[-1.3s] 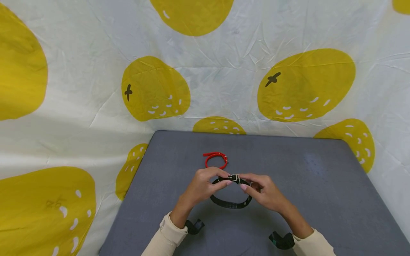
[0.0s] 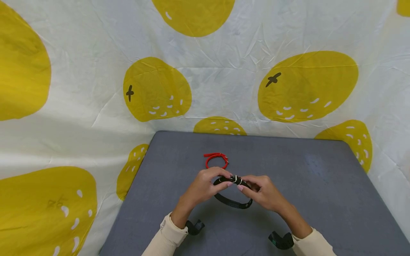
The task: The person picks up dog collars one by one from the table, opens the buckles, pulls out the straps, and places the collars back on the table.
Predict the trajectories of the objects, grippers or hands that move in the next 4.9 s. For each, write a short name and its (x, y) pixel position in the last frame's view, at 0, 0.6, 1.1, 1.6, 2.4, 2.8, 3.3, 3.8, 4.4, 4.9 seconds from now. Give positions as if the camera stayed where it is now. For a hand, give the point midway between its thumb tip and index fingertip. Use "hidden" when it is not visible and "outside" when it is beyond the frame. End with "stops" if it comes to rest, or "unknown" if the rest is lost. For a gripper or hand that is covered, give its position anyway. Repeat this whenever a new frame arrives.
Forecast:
black dog collar: (233, 203) (235, 207) (235, 209) (231, 204) (234, 202) (234, 201) (235, 207) (237, 211) stops
left hand: (235, 185) (240, 185) (240, 186) (239, 186) (232, 183) (220, 183) (207, 193) (202, 196) (197, 195) (192, 197)
right hand: (243, 187) (242, 189) (243, 188) (241, 185) (252, 182) (263, 183) (272, 198) (279, 199) (284, 206) (285, 214)

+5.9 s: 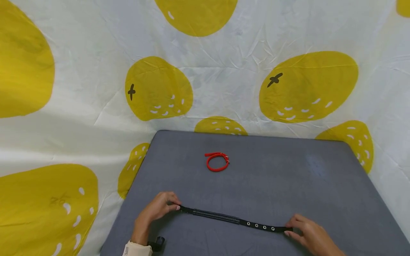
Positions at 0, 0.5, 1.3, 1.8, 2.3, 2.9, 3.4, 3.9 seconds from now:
left hand: (185, 209) (182, 210) (181, 214) (181, 213) (182, 213) (181, 213) (183, 208) (194, 184)
right hand: (290, 236) (290, 237) (291, 239) (292, 237) (293, 235) (292, 233) (292, 224) (283, 200)

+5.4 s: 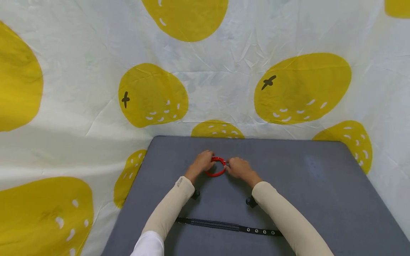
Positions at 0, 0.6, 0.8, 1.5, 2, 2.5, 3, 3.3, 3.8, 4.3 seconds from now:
red dog collar: (216, 166) (216, 168) (216, 168) (221, 168) (223, 168) (226, 175) (230, 178) stops
left hand: (219, 160) (216, 164) (217, 164) (226, 162) (227, 162) (230, 171) (236, 176) (238, 178) stops
right hand: (231, 169) (229, 168) (230, 167) (234, 163) (235, 163) (241, 172) (243, 177) stops

